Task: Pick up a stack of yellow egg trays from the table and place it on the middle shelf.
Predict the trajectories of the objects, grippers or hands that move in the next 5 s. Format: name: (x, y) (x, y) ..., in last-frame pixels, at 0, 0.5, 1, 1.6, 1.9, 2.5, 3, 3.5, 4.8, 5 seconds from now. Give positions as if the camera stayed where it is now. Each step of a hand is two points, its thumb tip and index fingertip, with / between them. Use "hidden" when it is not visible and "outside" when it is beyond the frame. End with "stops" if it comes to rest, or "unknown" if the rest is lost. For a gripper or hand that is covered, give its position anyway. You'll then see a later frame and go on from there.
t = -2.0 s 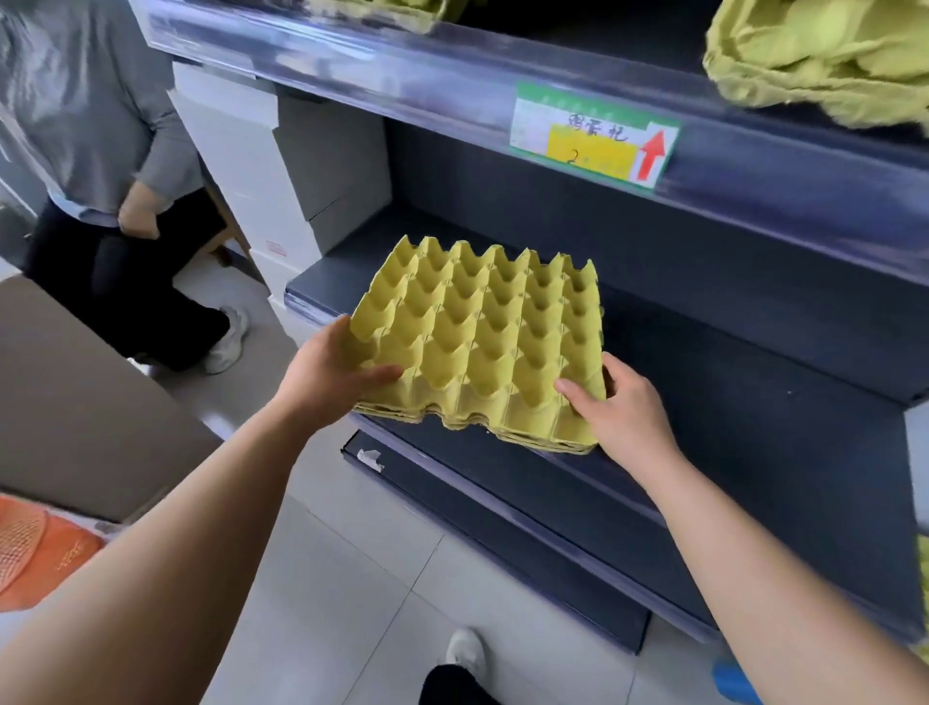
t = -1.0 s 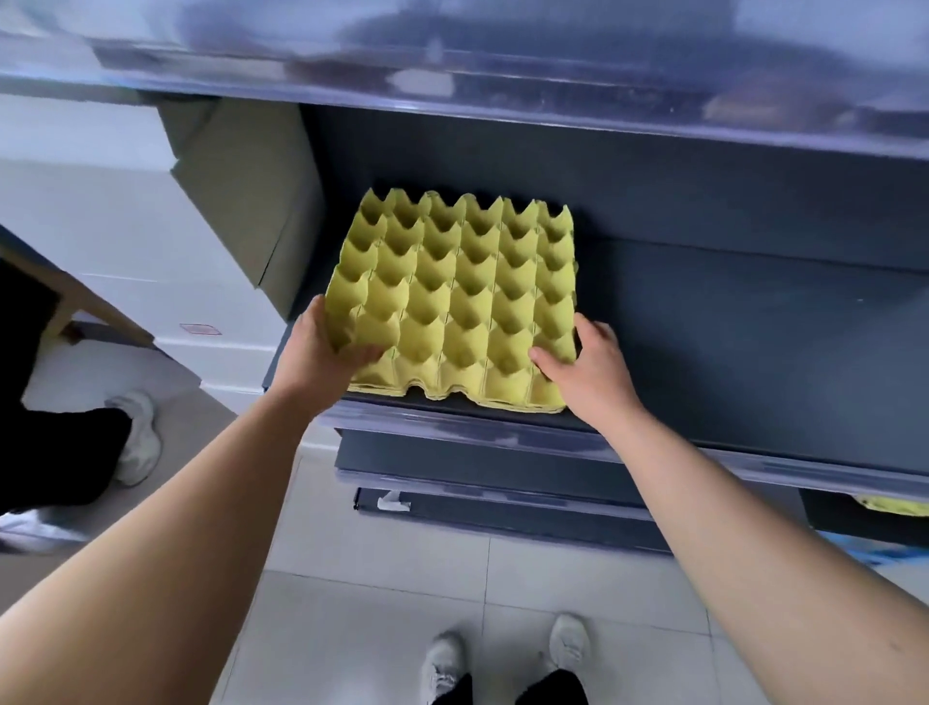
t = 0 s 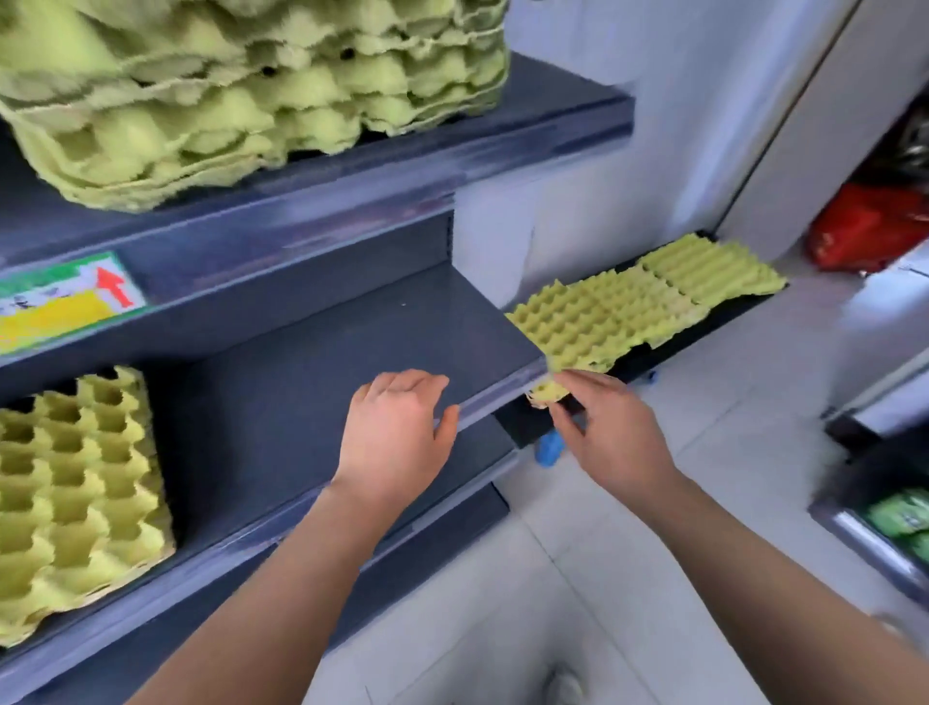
stack of yellow egg trays: (569, 331) (569, 331) (569, 331) (554, 327) (550, 329) (557, 321) (576, 304) (609, 300) (678, 231) (693, 201)
left hand: (442, 421)/(434, 399) (636, 352)/(624, 348) (605, 308)/(590, 304) (552, 359)/(521, 356) (553, 362)/(513, 365) (551, 350)/(516, 346) (566, 334)/(527, 331) (603, 325)/(566, 325) (681, 262)/(655, 256) (695, 245)/(667, 238)
right hand: (558, 410)/(559, 392) (721, 340)/(711, 325) (660, 286)/(655, 279) (592, 321)/(589, 304) (588, 327)/(589, 304) (592, 323)/(598, 305) (614, 306)/(620, 288) (643, 301)/(649, 284) (710, 226)/(702, 210) (724, 195)/(712, 174)

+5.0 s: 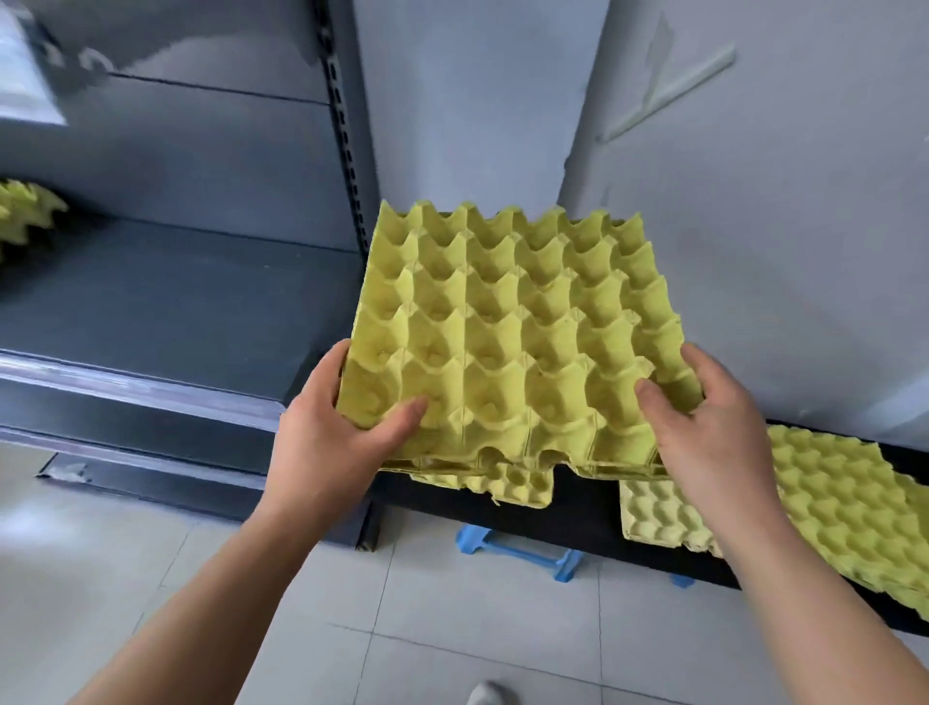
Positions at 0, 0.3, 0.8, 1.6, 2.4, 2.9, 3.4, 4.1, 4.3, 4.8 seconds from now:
stack of yellow egg trays: (515, 339) (265, 308) outside outside outside outside outside outside stops
left hand: (422, 401)/(391, 358) (114, 402)/(71, 355) outside outside outside outside outside outside (51, 445)/(81, 436) (411, 477)/(426, 457)
right hand: (642, 376)/(684, 333) (394, 334)/(462, 274) outside/(28, 277) outside outside outside outside outside/(11, 424) (116, 534)/(163, 520) (496, 546)/(533, 523)

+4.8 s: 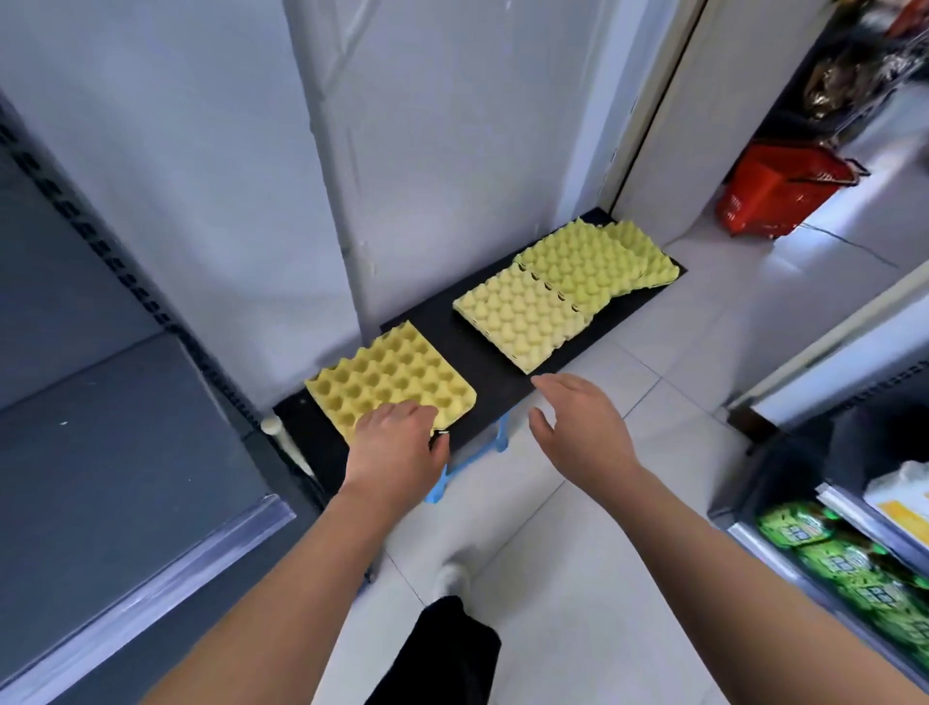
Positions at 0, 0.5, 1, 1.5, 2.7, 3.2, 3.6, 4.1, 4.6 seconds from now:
stack of yellow egg trays: (578, 265) (578, 265) (578, 265) (578, 264) (578, 246) (552, 202) (481, 257) (264, 488) outside
left hand: (443, 430)/(431, 414) (518, 288)/(505, 287) (593, 249)/(576, 244) (581, 273)/(561, 269) (598, 245)/(561, 235) (604, 203)/(558, 196) (574, 271)/(517, 262) (378, 602)/outside outside
right hand: (536, 403)/(536, 374) (585, 288)/(584, 278) (651, 239)/(646, 236) (626, 244)/(627, 236) (631, 226)/(625, 209) (620, 160)/(609, 146) (570, 189)/(549, 170) (392, 364)/(354, 328) outside

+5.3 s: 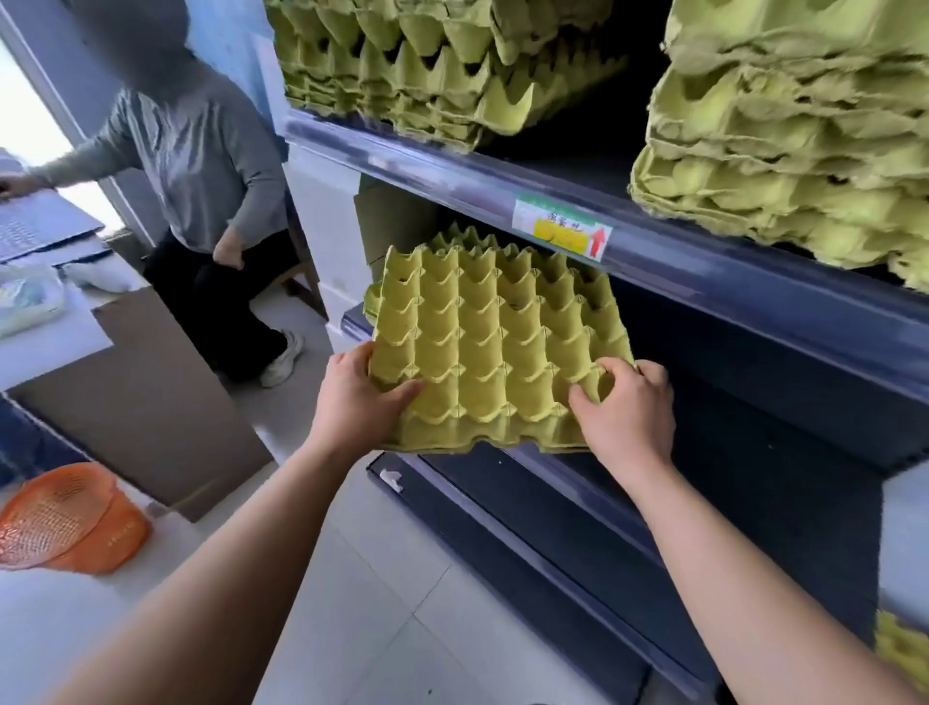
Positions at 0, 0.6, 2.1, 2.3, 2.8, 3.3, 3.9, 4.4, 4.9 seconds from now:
stack of yellow egg trays: (496, 349) (475, 296) (462, 295) (462, 295) hidden hidden hidden hidden hidden
left hand: (425, 381)/(394, 351) (401, 280)/(380, 256) (472, 364)/(483, 351) (563, 464)/(568, 454) outside outside outside outside outside
right hand: (574, 383)/(598, 361) (517, 314)/(540, 300) (537, 417)/(564, 406) (645, 572)/(672, 572) outside outside outside outside outside

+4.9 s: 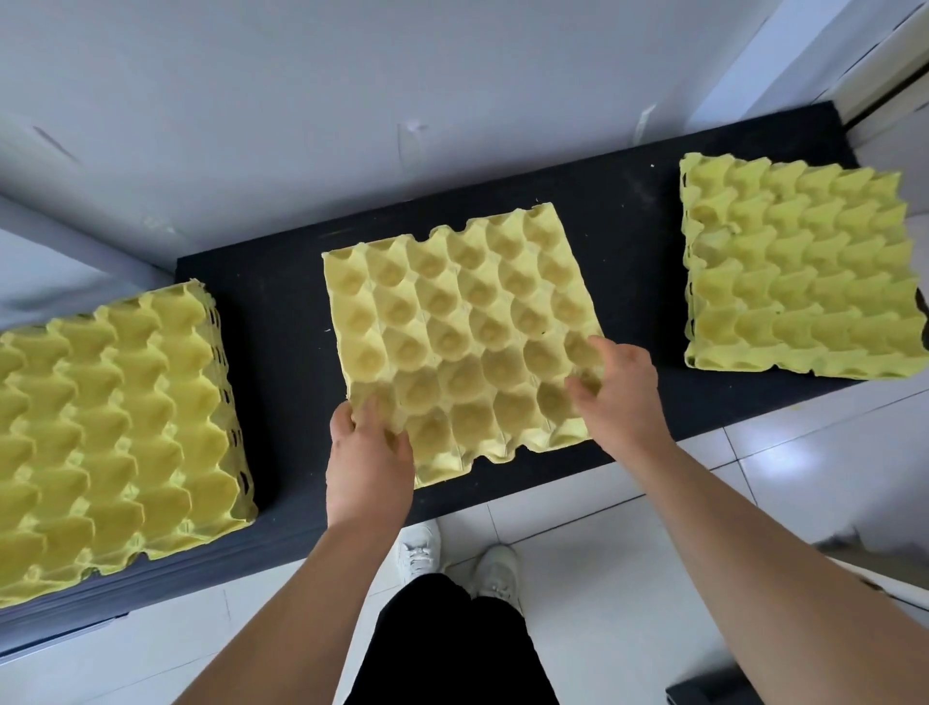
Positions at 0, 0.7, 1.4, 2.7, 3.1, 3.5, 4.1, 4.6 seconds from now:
stack of pale yellow egg trays: (464, 342) (474, 340) (492, 361) (479, 362) (470, 380) (403, 381) hidden hidden
left hand: (398, 430)/(383, 396) (388, 417)/(330, 361) (398, 424)/(383, 393) (370, 434)/(373, 411) (398, 465)/(384, 419) (272, 515)/(202, 437) unknown
right hand: (570, 375)/(588, 335) (591, 367)/(600, 331) (610, 384)/(631, 334) (588, 394)/(625, 357) (577, 410)/(603, 366) (576, 406)/(601, 346) unknown

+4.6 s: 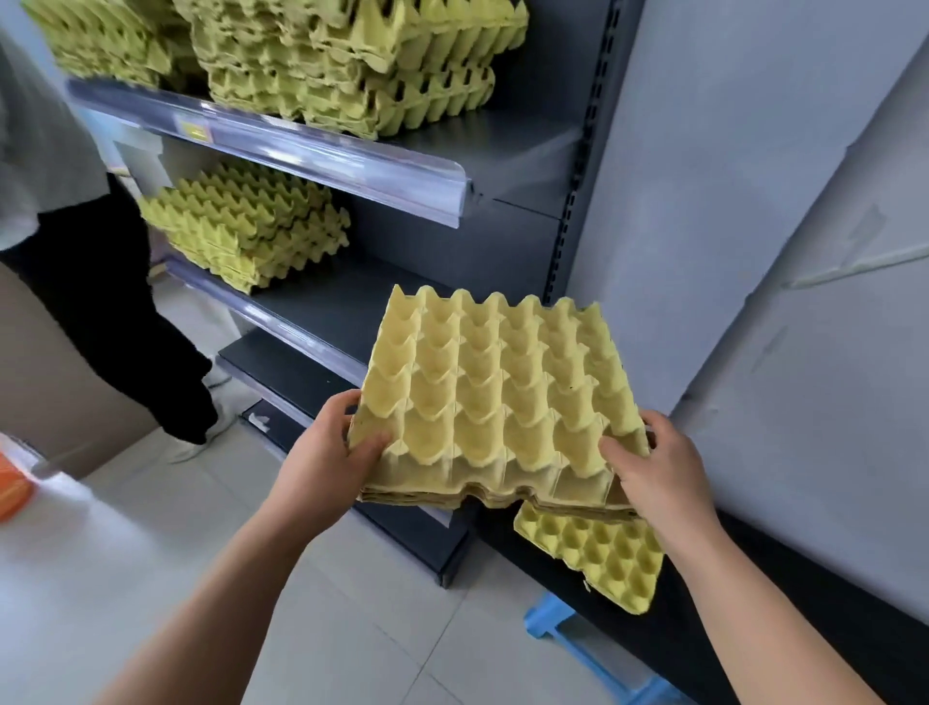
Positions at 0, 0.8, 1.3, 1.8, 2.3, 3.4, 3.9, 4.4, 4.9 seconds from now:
stack of pale yellow egg trays: (498, 395) (344, 296) (352, 278) (351, 277) (347, 277) hidden hidden hidden hidden
stack of bright yellow egg trays: (598, 549) (598, 549) (598, 549) (598, 549) (598, 549) (598, 517) (589, 531) (603, 532) (620, 525)
left hand: (391, 425)/(376, 393) (281, 313)/(289, 301) (309, 287)/(318, 281) (318, 287)/(322, 279) (401, 357)/(418, 353) (571, 505)/(563, 498) (561, 510)/(551, 475) (581, 514)/(565, 481) (587, 506)/(571, 466)
right hand: (596, 434)/(617, 409) (420, 321)/(429, 323) (403, 313)/(425, 321) (395, 320)/(427, 318) (459, 416)/(488, 415) (648, 558)/(658, 557) (635, 562)/(667, 560) (652, 556)/(672, 549) (671, 557)/(686, 551)

